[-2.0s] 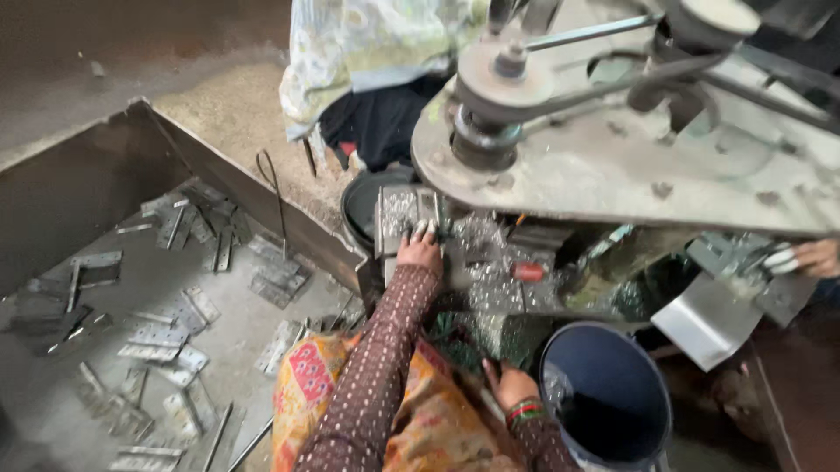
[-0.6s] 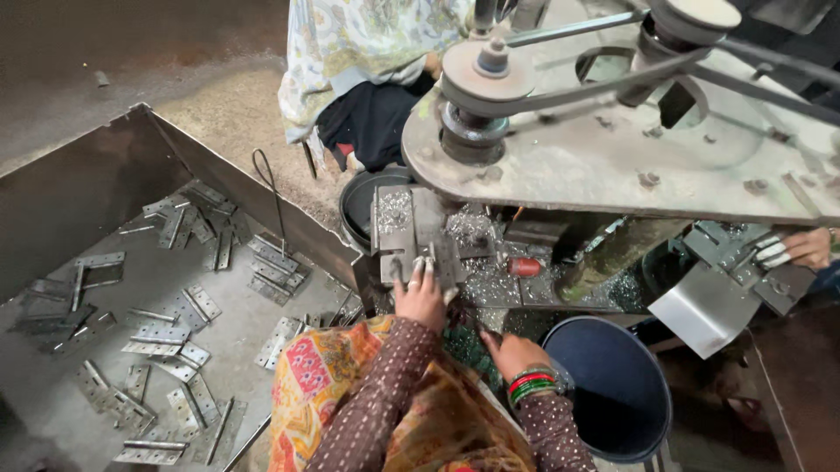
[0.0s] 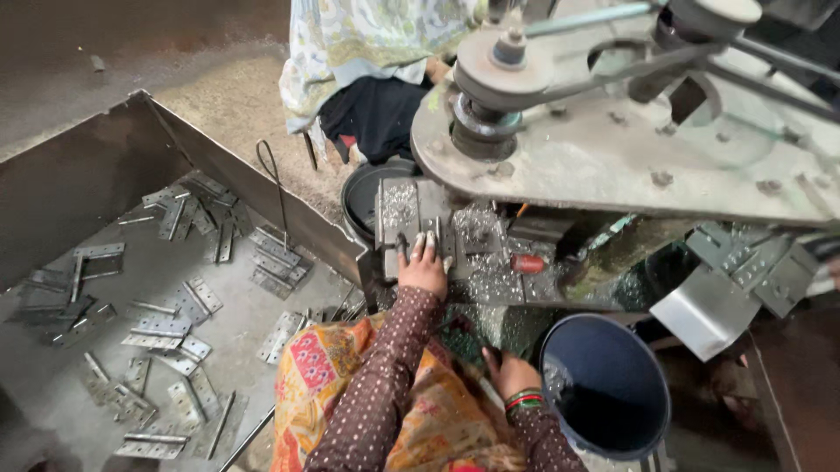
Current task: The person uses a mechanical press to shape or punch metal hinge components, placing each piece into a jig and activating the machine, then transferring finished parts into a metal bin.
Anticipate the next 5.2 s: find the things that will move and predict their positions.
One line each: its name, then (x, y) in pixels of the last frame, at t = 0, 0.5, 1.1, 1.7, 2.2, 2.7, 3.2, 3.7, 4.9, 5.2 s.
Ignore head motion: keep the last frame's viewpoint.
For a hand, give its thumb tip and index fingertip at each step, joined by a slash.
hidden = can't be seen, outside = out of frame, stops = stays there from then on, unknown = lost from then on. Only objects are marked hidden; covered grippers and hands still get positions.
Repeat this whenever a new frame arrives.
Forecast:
press lever handle: (490, 354) (487, 358) (488, 358) (486, 349) (489, 320) (482, 325) (482, 323) (487, 321) (500, 325) (507, 318)
steel butt hinge: (434, 239) (433, 227) (431, 218) (427, 202) (432, 212) stops
small bunch of steel hinges: (133, 405) (133, 405) (133, 405) (133, 405) (133, 405) (133, 405) (133, 405) (133, 405) (133, 405) (114, 393)
left hand: (444, 262)/(438, 256) (440, 256)/(437, 250) (440, 256)/(437, 249) (439, 246)/(437, 238) (369, 286)/(352, 267) (245, 400)/(218, 384) (261, 412)/(235, 389) (269, 426)/(257, 403) (182, 408)/(150, 405) (155, 389)/(115, 388)
right hand: (486, 353)/(503, 363) (484, 355)/(501, 370) (484, 356)/(502, 370) (483, 349)/(503, 362) (488, 334)/(513, 326) (479, 339)/(509, 332) (477, 337)/(511, 333) (487, 337)/(522, 331) (500, 339)/(528, 326) (507, 331)/(533, 315)

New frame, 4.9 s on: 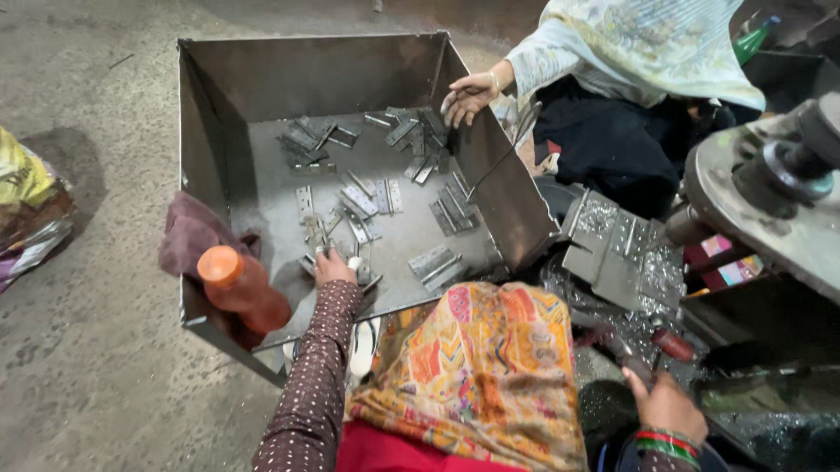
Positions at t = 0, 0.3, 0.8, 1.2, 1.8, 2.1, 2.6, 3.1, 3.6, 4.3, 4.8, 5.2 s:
steel butt hinge: (360, 229) (360, 229) (360, 229) (360, 229) (360, 229) (360, 229) (360, 229) (360, 229) (360, 229) (374, 250) (459, 237) (639, 218)
small bunch of steel hinges: (316, 236) (312, 225) (326, 246) (349, 223) (362, 203) (369, 205) (452, 136) (453, 123) (451, 112) hidden hidden hidden
left hand: (347, 262)/(331, 246) (331, 240)/(311, 223) (334, 252)/(331, 246) (340, 239)/(334, 231) (357, 211)/(344, 209) (367, 214)/(350, 214) (449, 142)/(439, 151) (462, 139)/(444, 129) (430, 154)/(418, 137) (372, 261)/(373, 246) (434, 237)/(435, 242) (593, 248)/(601, 232)
right hand: (626, 372)/(656, 381) (631, 372)/(662, 377) (625, 370)/(657, 375) (627, 370)/(660, 376) (629, 375)/(644, 378) (624, 370)/(637, 371) unknown

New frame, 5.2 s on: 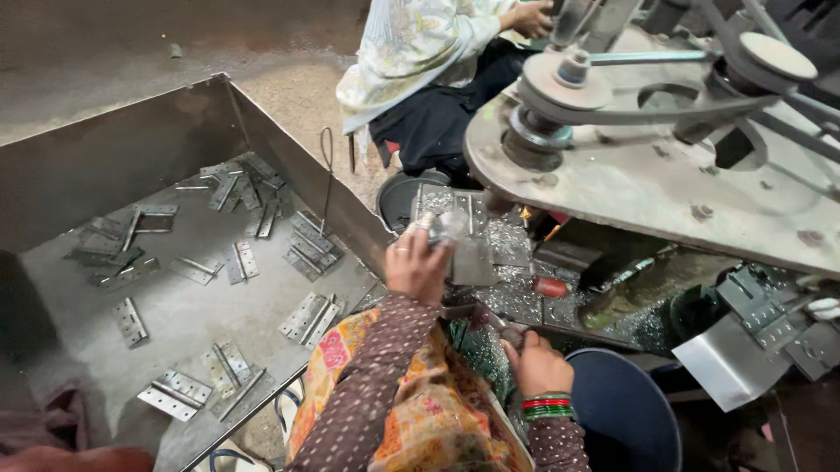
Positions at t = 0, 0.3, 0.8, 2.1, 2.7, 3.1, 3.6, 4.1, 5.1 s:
press lever handle: (505, 333) (503, 334) (500, 335) (500, 332) (499, 356) (497, 363) (502, 350) (502, 336) (499, 343)
steel butt hinge: (446, 227) (459, 256) (470, 259) (467, 256) (468, 235) (469, 223) (472, 221) (472, 213) (481, 276)
left hand: (438, 252)/(439, 235) (444, 273)/(446, 247) (452, 287)/(444, 265) (475, 286)/(465, 266) (471, 273)/(462, 259) (473, 260)/(465, 249) (470, 261)/(465, 248) (467, 258)/(466, 249) (480, 291)/(476, 275)
right hand: (504, 342)/(532, 345) (499, 343)/(526, 345) (497, 345)/(522, 352) (496, 344)/(519, 354) (493, 361)/(513, 370) (493, 364)/(515, 377) (497, 359)/(515, 374) (499, 349)/(521, 365) (494, 351)/(517, 364)

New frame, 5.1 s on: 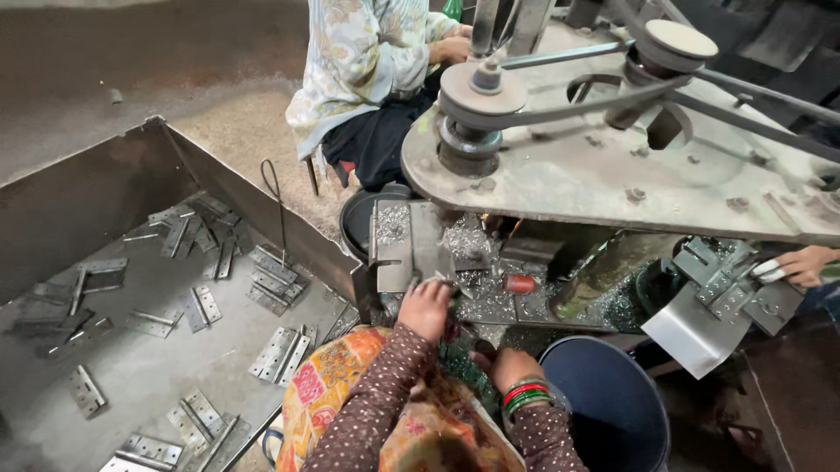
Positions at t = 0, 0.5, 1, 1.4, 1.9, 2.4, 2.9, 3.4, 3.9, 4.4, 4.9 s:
press lever handle: (478, 346) (480, 346) (481, 349) (487, 367) (487, 366) (486, 359) (486, 357) (484, 356) (493, 368) (488, 349) (487, 353)
steel butt hinge: (444, 285) (427, 268) (430, 259) (432, 250) (429, 239) (431, 231) (431, 232) (434, 233) (431, 222) stops
left hand: (450, 298)/(444, 283) (421, 285)/(416, 258) (442, 282)/(432, 265) (441, 277)/(436, 266) (439, 274)/(433, 264) (434, 263)/(432, 254) (434, 273)/(432, 263) (439, 272)/(437, 261) (437, 286)/(439, 274) (284, 367)/(279, 352) (302, 360)/(295, 343)
right hand: (474, 356)/(499, 364) (473, 355)/(499, 368) (476, 358)/(501, 367) (481, 364)/(501, 372) (477, 373)/(498, 381) (480, 359)/(507, 370) (478, 362)/(504, 375) (481, 360)/(504, 373) (487, 374)/(511, 383) (490, 360)/(515, 366) (486, 362)/(510, 371)

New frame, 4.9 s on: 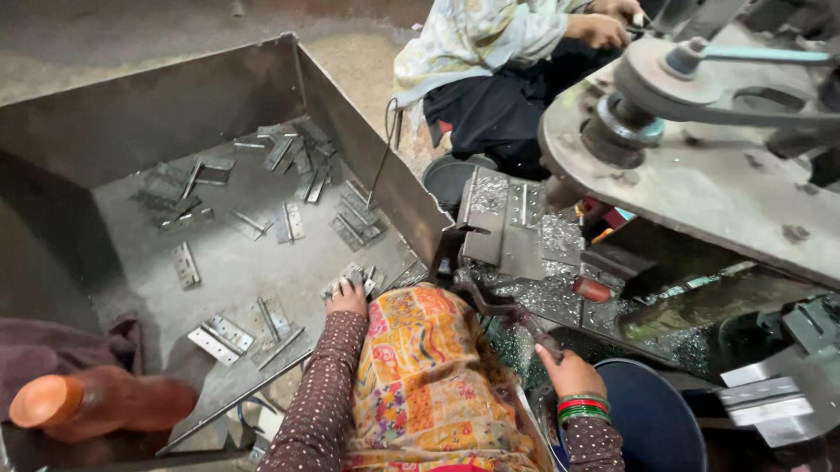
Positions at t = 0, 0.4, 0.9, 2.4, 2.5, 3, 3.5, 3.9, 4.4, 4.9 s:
steel butt hinge: (352, 279) (341, 278) (486, 205) (517, 228) (516, 225) (518, 230) (512, 229) (519, 222) (521, 212) (524, 204)
left hand: (360, 296)/(357, 279) (335, 284)/(328, 275) (470, 236)/(476, 214) (521, 255)/(512, 241) (519, 256)/(512, 245) (518, 261)/(511, 253) (517, 254)/(506, 248) (523, 253)/(512, 243) (518, 249)/(514, 236) (519, 242)/(516, 233)

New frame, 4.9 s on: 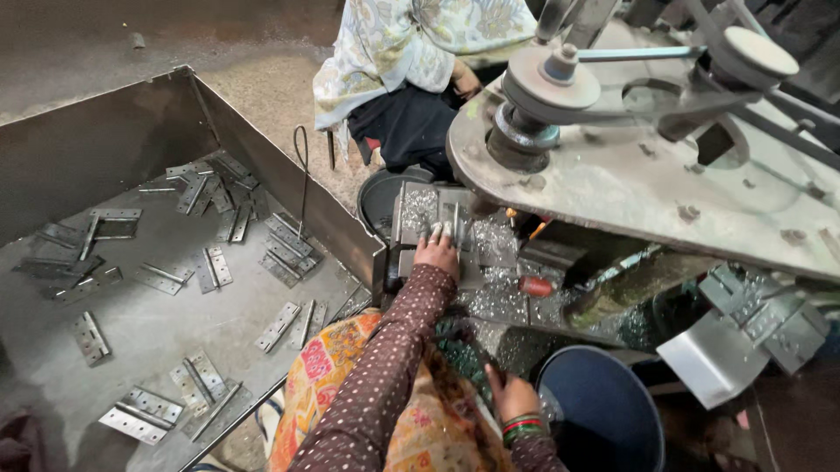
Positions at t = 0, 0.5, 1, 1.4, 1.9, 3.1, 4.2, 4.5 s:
press lever handle: (491, 366) (496, 350) (493, 349) (491, 349) (494, 351) (487, 366) (495, 345) (495, 359)
steel butt hinge: (453, 220) (456, 219) (447, 241) (432, 289) (444, 259) (447, 248) (451, 233) (450, 221)
left hand: (453, 258)/(450, 249) (456, 259)/(456, 247) (462, 283)/(458, 272) (465, 309)/(465, 293) (455, 283)/(441, 260) (459, 276)/(449, 264) (452, 273)/(449, 262) (450, 270)/(448, 261)
right hand: (488, 365)/(505, 386) (493, 358)/(514, 380) (497, 356)/(513, 366) (494, 351)/(514, 365) (492, 352)/(512, 371) (484, 371)/(501, 386) (493, 353)/(512, 379) (495, 369)/(504, 393)

